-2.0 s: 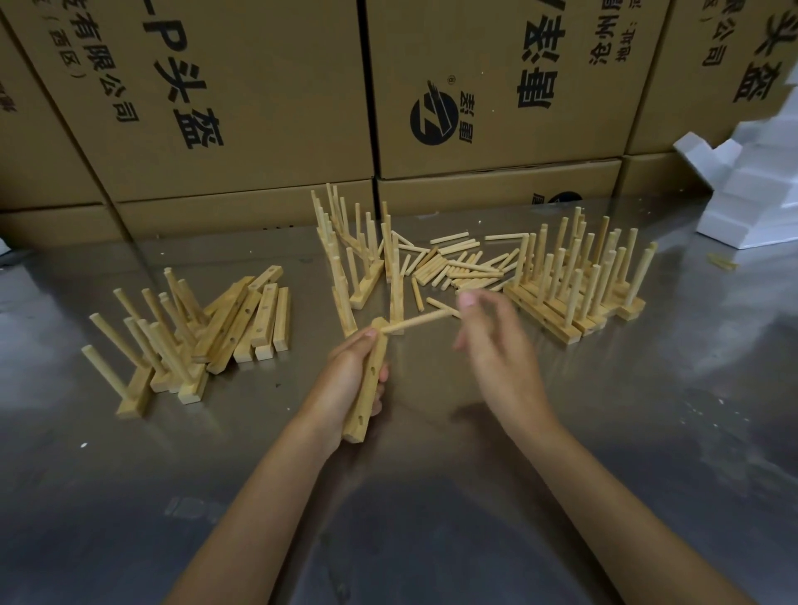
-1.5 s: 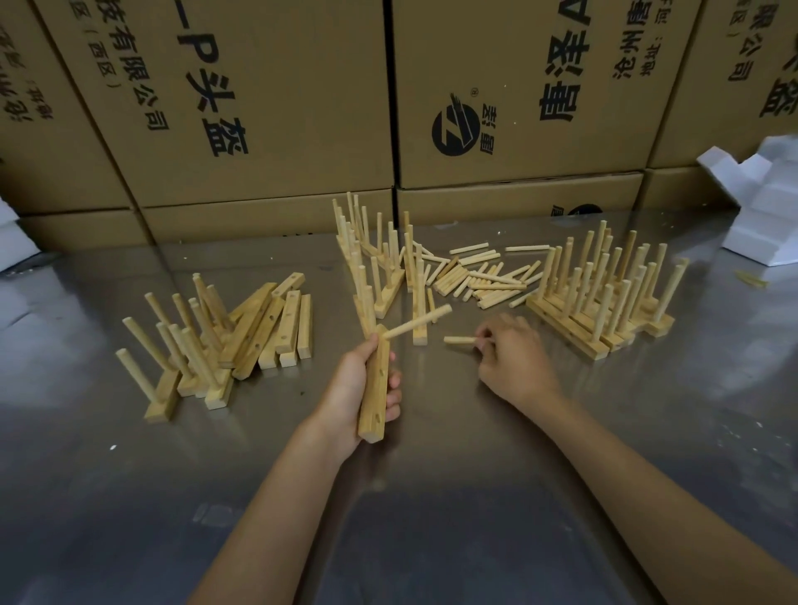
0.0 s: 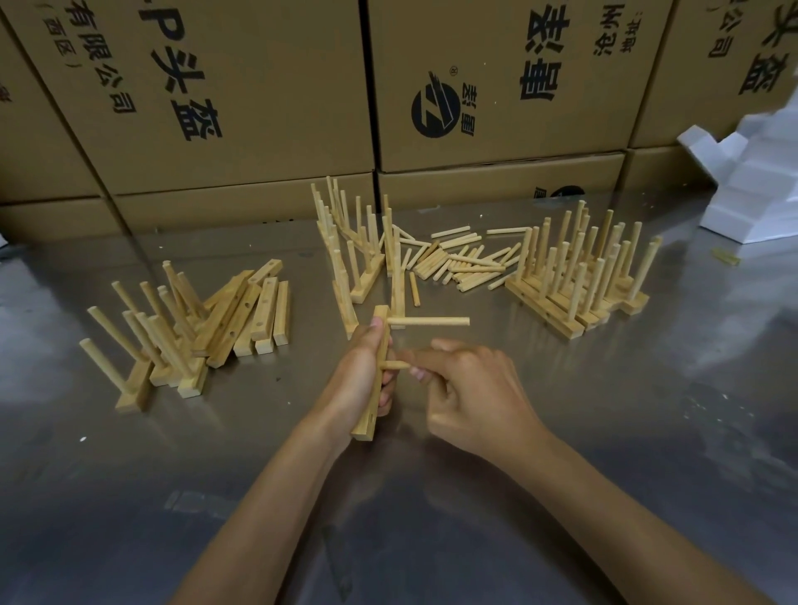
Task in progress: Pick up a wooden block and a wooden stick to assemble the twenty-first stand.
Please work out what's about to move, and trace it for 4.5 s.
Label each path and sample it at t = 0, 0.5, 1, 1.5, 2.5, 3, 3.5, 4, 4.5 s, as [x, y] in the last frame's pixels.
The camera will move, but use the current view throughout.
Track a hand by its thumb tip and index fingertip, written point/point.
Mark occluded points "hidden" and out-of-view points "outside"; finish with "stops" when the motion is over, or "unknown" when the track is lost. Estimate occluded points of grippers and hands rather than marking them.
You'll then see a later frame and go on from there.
wooden block with holes: [372, 373] [314, 343] [302, 342] [332, 346] [344, 350] [341, 344] [337, 354] [343, 365] [330, 322]
thin wooden stick: [416, 365] [350, 299] [339, 299] [373, 307] [395, 336] [393, 329] [369, 306] [350, 320] [332, 294]
thin wooden stick: [414, 289] [414, 289] [417, 293] [410, 334] [379, 392] [377, 386] [380, 346] [375, 354] [338, 309]
left hand: [378, 316]/[398, 345] [306, 293]/[330, 314] [291, 294]/[318, 312] [317, 293]/[351, 310] [327, 297]/[356, 317] [321, 291]/[355, 308] [319, 310]/[354, 323] [304, 319]/[329, 347] [268, 326]/[250, 331]
right hand: [433, 379]/[387, 362] [461, 314]/[452, 297] [427, 300]/[434, 309] [397, 331]/[386, 320] [395, 400]/[371, 401] [373, 389]/[353, 382] [364, 374]/[399, 387] [353, 402]/[394, 414] [319, 338]/[358, 359]

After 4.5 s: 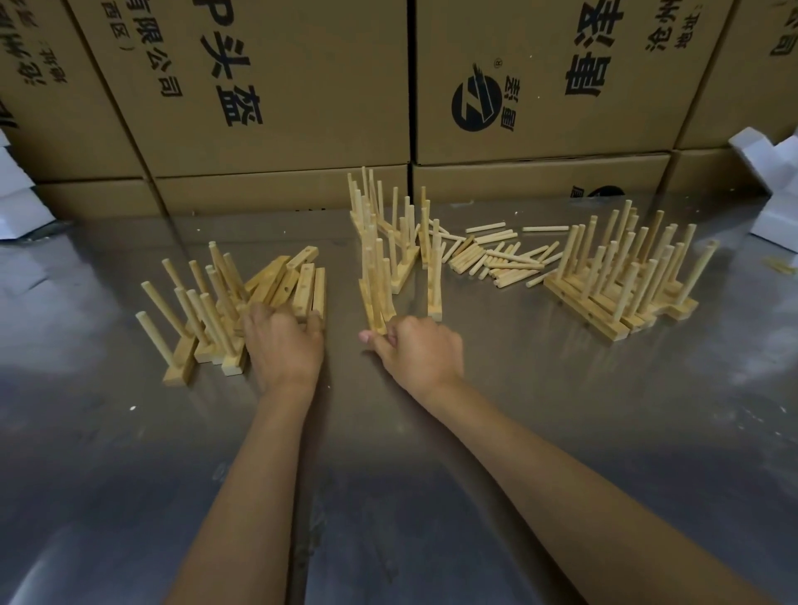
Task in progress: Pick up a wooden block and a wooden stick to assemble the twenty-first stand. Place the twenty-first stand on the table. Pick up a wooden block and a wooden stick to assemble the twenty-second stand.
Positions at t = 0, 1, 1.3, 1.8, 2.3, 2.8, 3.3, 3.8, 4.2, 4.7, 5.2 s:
wooden block with holes: [319, 294] [496, 323] [443, 342] [440, 346] [436, 348] [421, 365] [420, 374] [428, 376] [412, 366] [408, 352] [414, 357]
thin wooden stick: hidden hidden hidden [516, 292] [501, 306] [484, 330] [487, 341] [486, 342] [472, 305] [459, 285] [463, 294]
thin wooden stick: hidden hidden hidden hidden hidden hidden hidden hidden hidden [504, 266] [480, 345]
left hand: [308, 310]/[290, 315] [493, 313]/[492, 317] [445, 318]/[460, 313] [446, 319]/[456, 317] [438, 320]/[449, 319] [440, 322]/[463, 301] [454, 328]/[473, 307] [465, 325]/[478, 299] [432, 317]/[444, 341] [418, 304]/[437, 337] [418, 306]/[440, 340]
right hand: [360, 325]/[397, 348] [504, 309]/[492, 324] [507, 289]/[508, 281] [531, 302]/[525, 286] [503, 312]/[489, 300] [463, 329]/[466, 322] [476, 343]/[472, 342] [469, 336]/[468, 342] [525, 285]/[512, 270] [511, 262]/[514, 259] [465, 347]/[460, 349]

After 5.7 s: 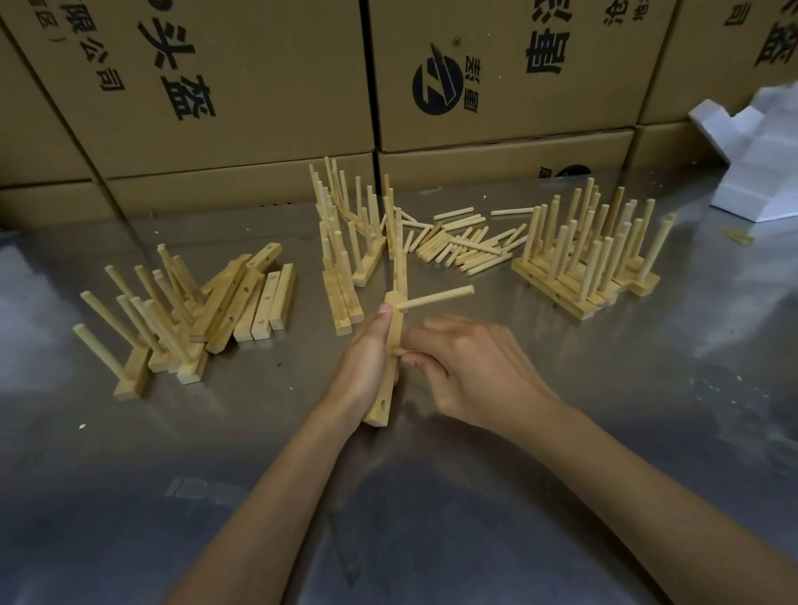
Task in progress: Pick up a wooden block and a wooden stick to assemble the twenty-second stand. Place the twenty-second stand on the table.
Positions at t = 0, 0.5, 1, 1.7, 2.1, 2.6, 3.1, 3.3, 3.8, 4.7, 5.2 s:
wooden block with holes: [387, 359] [391, 361] [382, 349] [380, 334] [374, 332] [381, 339] [384, 341] [383, 339] [378, 341] [413, 286] [414, 285]
thin wooden stick: [436, 297] [439, 301] [424, 282] [411, 265] [404, 264] [421, 279] [429, 286] [427, 284] [397, 274] [404, 248] [406, 245]
thin wooden stick: [418, 354] [432, 353] [428, 328] [420, 303] [411, 299] [425, 321] [431, 332] [430, 330] [409, 303] [411, 256] [412, 255]
thin wooden stick: hidden hidden hidden [483, 245] [449, 342] [425, 367] [426, 384] [427, 382] [415, 342] [417, 261] [418, 264]
left hand: [382, 302]/[390, 317] [385, 296]/[400, 311] [374, 297]/[400, 322] [365, 290]/[402, 307] [363, 293]/[396, 306] [366, 297]/[402, 311] [373, 298]/[402, 308] [370, 296]/[393, 302] [358, 303]/[394, 320] [275, 311]/[263, 298] [299, 312]/[271, 310]
right hand: [414, 357]/[410, 361] [412, 353]/[409, 368] [504, 299]/[495, 276] [487, 259]/[490, 229] [429, 360]/[435, 347] [403, 381]/[412, 372] [405, 384]/[403, 390] [403, 377]/[405, 391] [373, 398]/[380, 362] [395, 311]/[417, 310] [418, 305]/[413, 315]

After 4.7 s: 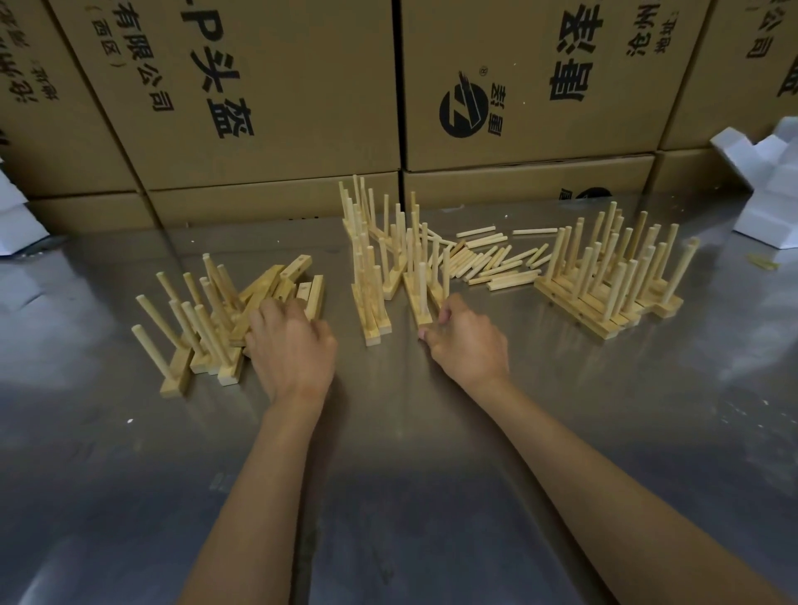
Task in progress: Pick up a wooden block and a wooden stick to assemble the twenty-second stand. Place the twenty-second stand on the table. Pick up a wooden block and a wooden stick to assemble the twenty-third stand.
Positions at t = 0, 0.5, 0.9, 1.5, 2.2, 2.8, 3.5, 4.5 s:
wooden block with holes: [314, 301] [316, 317] [301, 287] [477, 303] [464, 343] [459, 344] [455, 357] [455, 356]
thin wooden stick: hidden hidden hidden hidden [515, 279] [522, 289] [522, 310] [506, 298]
left hand: [310, 320]/[298, 307] [332, 321]/[305, 319] [291, 299]/[283, 293] [462, 334]/[466, 299] [463, 300]/[484, 320] [462, 304]/[481, 326] [469, 315]/[488, 295] [463, 312]/[486, 332]
right hand: [423, 324]/[444, 324] [445, 319]/[440, 329] [453, 318]/[449, 331] [492, 310]/[487, 303] [497, 305]/[508, 269] [523, 300]/[525, 291] [522, 319]/[526, 305] [506, 337]/[536, 283]

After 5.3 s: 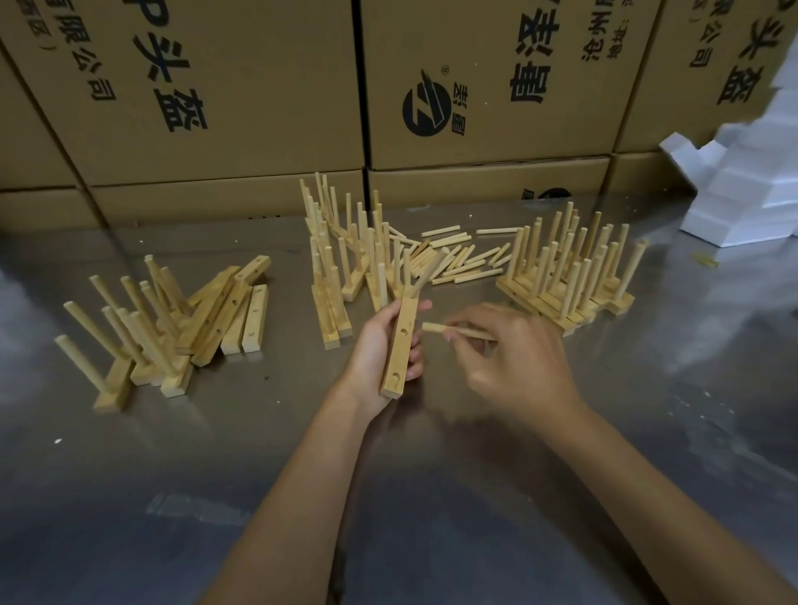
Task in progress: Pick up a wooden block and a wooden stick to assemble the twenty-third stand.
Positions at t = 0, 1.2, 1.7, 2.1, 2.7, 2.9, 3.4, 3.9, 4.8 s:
wooden block with holes: [401, 343] [397, 348] [392, 345] [396, 341] [399, 339] [400, 340] [398, 345] [400, 348] [423, 345]
thin wooden stick: [426, 274] hidden [398, 272] [410, 270] [407, 270] [408, 268] [408, 271] [406, 277] [409, 294]
thin wooden stick: [459, 331] [410, 321] [402, 298] [407, 296] [409, 297] [411, 298] [416, 302] [418, 302] [426, 313]
thin wooden stick: hidden hidden [475, 277] [469, 278] [463, 327] [437, 353] [429, 352] [421, 350] [446, 340]
left hand: [402, 302]/[433, 308] [398, 313]/[417, 327] [393, 314]/[427, 314] [395, 307]/[429, 309] [394, 307]/[425, 312] [394, 307]/[424, 312] [387, 304]/[421, 315] [388, 318]/[417, 322] [383, 343]/[399, 356]
right hand: [451, 335]/[441, 324] [412, 328]/[410, 331] [503, 272]/[490, 258] [474, 289]/[472, 274] [455, 331]/[451, 328] [425, 365]/[415, 357] [418, 371]/[409, 374] [408, 373]/[399, 354] [432, 379]/[463, 398]

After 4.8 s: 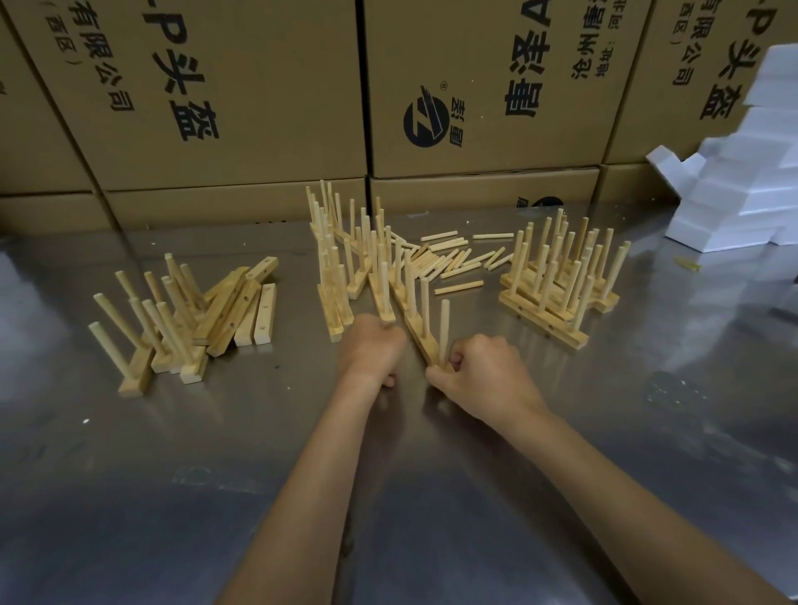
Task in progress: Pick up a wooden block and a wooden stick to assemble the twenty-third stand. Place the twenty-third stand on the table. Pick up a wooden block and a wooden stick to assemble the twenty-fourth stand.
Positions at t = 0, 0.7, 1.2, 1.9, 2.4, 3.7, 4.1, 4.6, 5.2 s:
wooden block with holes: [423, 337] [402, 310] [403, 304] [403, 304] [403, 304] [403, 304] [403, 304] [403, 304] hidden
thin wooden stick: [410, 289] [392, 270] [393, 268] hidden hidden hidden hidden hidden hidden
thin wooden stick: [425, 307] [401, 281] [401, 281] hidden hidden hidden hidden hidden hidden
thin wooden stick: [444, 332] [410, 296] [411, 289] stops
wooden block with holes: [266, 313] [268, 303] [290, 327] [354, 235] [442, 332] [424, 347] [418, 345] [415, 341] [413, 338]
thin wooden stick: hidden hidden hidden hidden [438, 272] [479, 308] [469, 305] [453, 279] [443, 273]
thin wooden stick: hidden hidden hidden hidden hidden [461, 282] [461, 282] [461, 282] [456, 309]
left hand: [386, 335]/[400, 347] [285, 331]/[272, 328] [300, 330]/[279, 339] [378, 254]/[344, 221] [456, 330]/[460, 315] [440, 344]/[459, 298] [439, 341]/[457, 296] [425, 300]/[446, 312] [415, 296]/[446, 330]
right hand: [431, 368]/[459, 384] [390, 315]/[420, 323] [444, 305]/[440, 314] [464, 304]/[454, 296] [432, 266]/[446, 273] [471, 312]/[451, 297] [460, 314]/[444, 298] [492, 251]/[482, 278] [467, 311]/[464, 307]

